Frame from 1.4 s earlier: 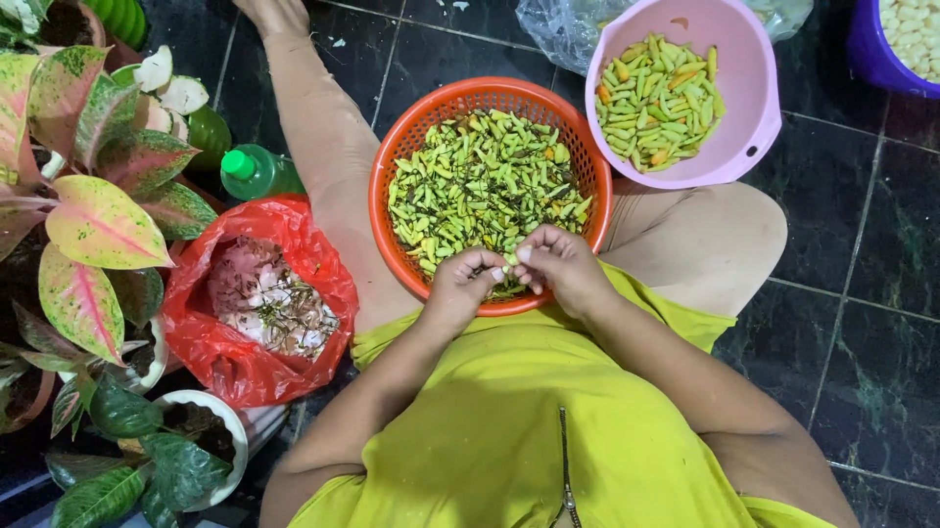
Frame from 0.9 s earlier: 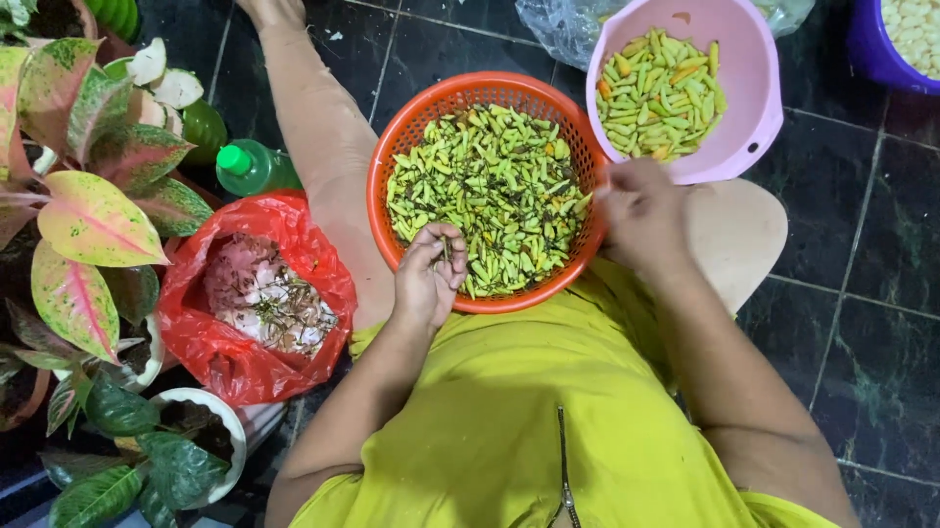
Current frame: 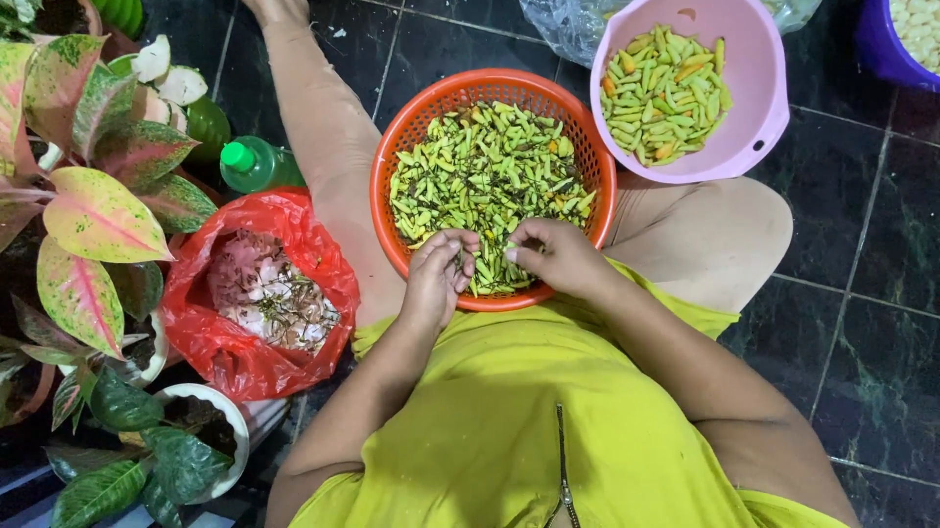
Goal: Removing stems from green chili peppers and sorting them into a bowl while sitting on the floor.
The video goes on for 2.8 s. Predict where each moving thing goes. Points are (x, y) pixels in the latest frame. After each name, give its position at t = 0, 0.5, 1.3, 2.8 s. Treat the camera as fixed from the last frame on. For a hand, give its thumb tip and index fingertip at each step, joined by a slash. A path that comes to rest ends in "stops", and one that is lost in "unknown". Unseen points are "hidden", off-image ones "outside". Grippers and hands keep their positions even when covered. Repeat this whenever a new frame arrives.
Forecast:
left hand: (458, 244)/(472, 237) (497, 255)/(502, 251) (498, 260)/(500, 247) (286, 289)/(270, 256)
right hand: (513, 253)/(510, 248) (509, 262)/(511, 257) (520, 252)/(518, 248) (551, 240)/(546, 234)

